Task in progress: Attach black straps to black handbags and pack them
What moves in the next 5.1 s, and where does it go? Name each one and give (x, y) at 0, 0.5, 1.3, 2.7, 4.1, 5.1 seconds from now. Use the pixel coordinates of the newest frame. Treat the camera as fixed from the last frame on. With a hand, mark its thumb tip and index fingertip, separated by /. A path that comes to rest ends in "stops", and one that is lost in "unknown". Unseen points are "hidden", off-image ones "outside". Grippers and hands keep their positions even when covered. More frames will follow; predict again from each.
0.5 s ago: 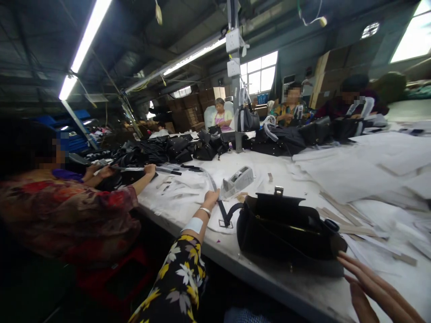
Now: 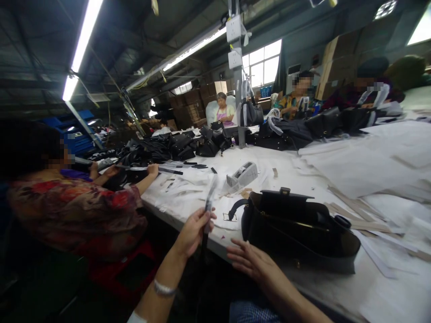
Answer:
black strap with translucent sleeve: (206, 226) (213, 276) (219, 286) (303, 212) (290, 207) (281, 217)
right hand: (247, 241)/(231, 240) (209, 241)/(207, 242) (232, 236)/(223, 229) outside/(411, 236) (407, 253)/(401, 244) (368, 238)/(358, 218)

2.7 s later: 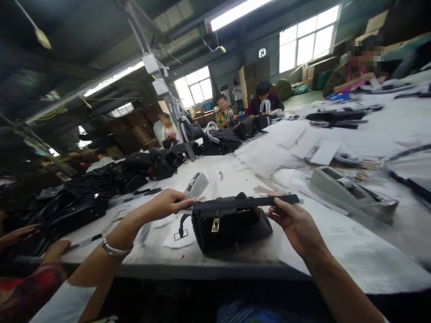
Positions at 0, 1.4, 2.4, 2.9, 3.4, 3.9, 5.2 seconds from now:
black strap with translucent sleeve: (219, 205) (215, 205) (207, 216) (209, 214) (204, 219) (203, 225) hidden
left hand: (194, 202)/(181, 212) (227, 209)/(234, 198) (251, 193)/(244, 200) (249, 194)/(242, 200) (245, 202)/(238, 207) (246, 208)/(238, 209) unknown
right hand: (274, 199)/(271, 196) (275, 207)/(275, 202) (260, 206)/(254, 194) (251, 212)/(248, 205) (249, 215)/(247, 208) (246, 216)/(248, 211) (249, 224)/(247, 218)

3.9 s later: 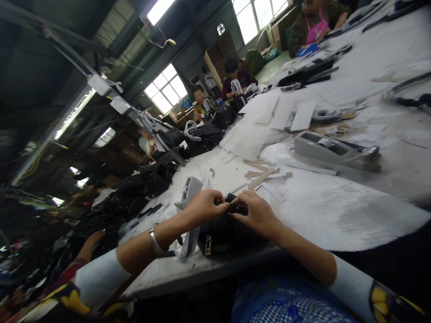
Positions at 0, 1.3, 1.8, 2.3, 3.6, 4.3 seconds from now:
black handbag with gold clasp: (226, 231) hidden (234, 229) (235, 232) (231, 230) (230, 230)
black strap with translucent sleeve: (191, 238) hidden (191, 246) (194, 240) (233, 221) (234, 223)
right hand: (234, 212)/(235, 207) (238, 220)/(237, 213) (270, 209)/(269, 210) (267, 207)/(260, 201) (246, 222)/(247, 223) (244, 224)/(245, 224)

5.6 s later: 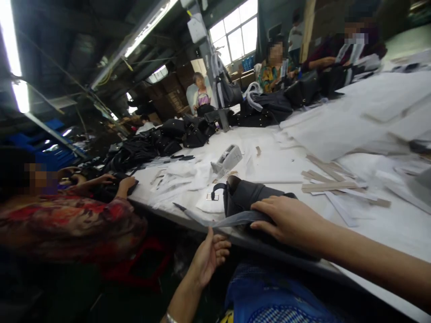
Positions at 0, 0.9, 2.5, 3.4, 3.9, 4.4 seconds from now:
black handbag with gold clasp: (256, 205) (203, 250) (268, 220) (264, 227) (261, 230) (268, 233)
black strap with translucent sleeve: (229, 221) (156, 140) (244, 209) (243, 219) (251, 220) (257, 220)
left hand: (212, 226)/(226, 237) (41, 33)/(63, 3) (201, 187)/(203, 180) (240, 172)/(239, 166) (239, 176)/(237, 167) (247, 181)/(243, 172)
right hand: (253, 223)/(252, 214) (143, 163)/(158, 176) (241, 152)/(255, 162) (220, 164)/(217, 161) (273, 121)/(275, 132) (262, 146)/(262, 152)

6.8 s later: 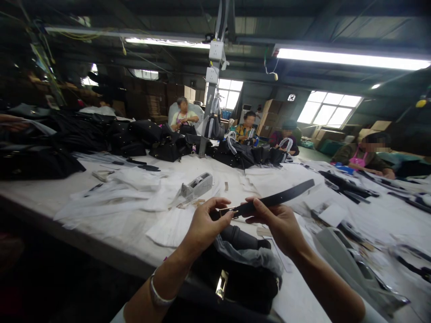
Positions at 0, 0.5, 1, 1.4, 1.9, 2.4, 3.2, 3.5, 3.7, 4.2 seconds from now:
black handbag with gold clasp: (237, 274) (237, 273) (242, 277) (241, 285) (242, 289) (245, 289) (245, 289) (243, 291) (238, 289) (235, 280)
black strap with translucent sleeve: (246, 257) (247, 255) (243, 265) (244, 276) (246, 272) (253, 278) (247, 272) (244, 272) (239, 274) (232, 264)
left hand: (232, 213)/(230, 204) (234, 216)/(231, 208) (231, 216)/(226, 208) (236, 226)/(229, 213) (238, 235)/(231, 221) (231, 230)/(230, 217) (233, 230)/(231, 216) (235, 232)/(229, 214) (226, 234)/(222, 215) (212, 226)/(214, 214)
right hand: (254, 201)/(246, 200) (243, 206)/(237, 205) (246, 200)/(238, 201) (249, 210)/(240, 208) (250, 202)/(243, 202) (333, 185)/(313, 182) (265, 220)/(279, 236) (237, 231)/(228, 209) (231, 231)/(218, 214) (233, 218)/(221, 203)

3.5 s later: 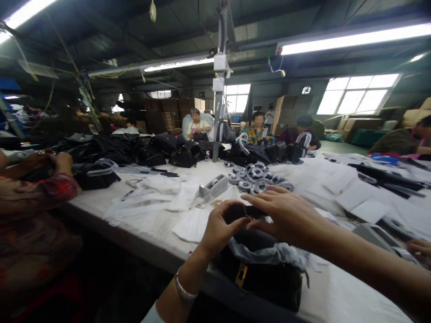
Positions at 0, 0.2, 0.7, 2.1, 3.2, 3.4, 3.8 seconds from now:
black handbag with gold clasp: (261, 271) (257, 270) (254, 264) (252, 263) (247, 263) (247, 265) (245, 256)
black strap with translucent sleeve: (261, 255) (257, 256) (250, 250) (248, 256) (243, 258) (242, 261) (249, 247)
left hand: (250, 220)/(243, 205) (242, 221)/(237, 206) (229, 216)/(229, 206) (226, 221)/(223, 211) (223, 221)/(221, 208) (224, 221)/(223, 210) (203, 211)/(205, 210)
right hand: (252, 218)/(241, 200) (246, 220)/(233, 205) (248, 209)/(235, 196) (252, 208)/(238, 197) (229, 215)/(225, 210) (232, 217)/(226, 211) (245, 210)/(242, 206)

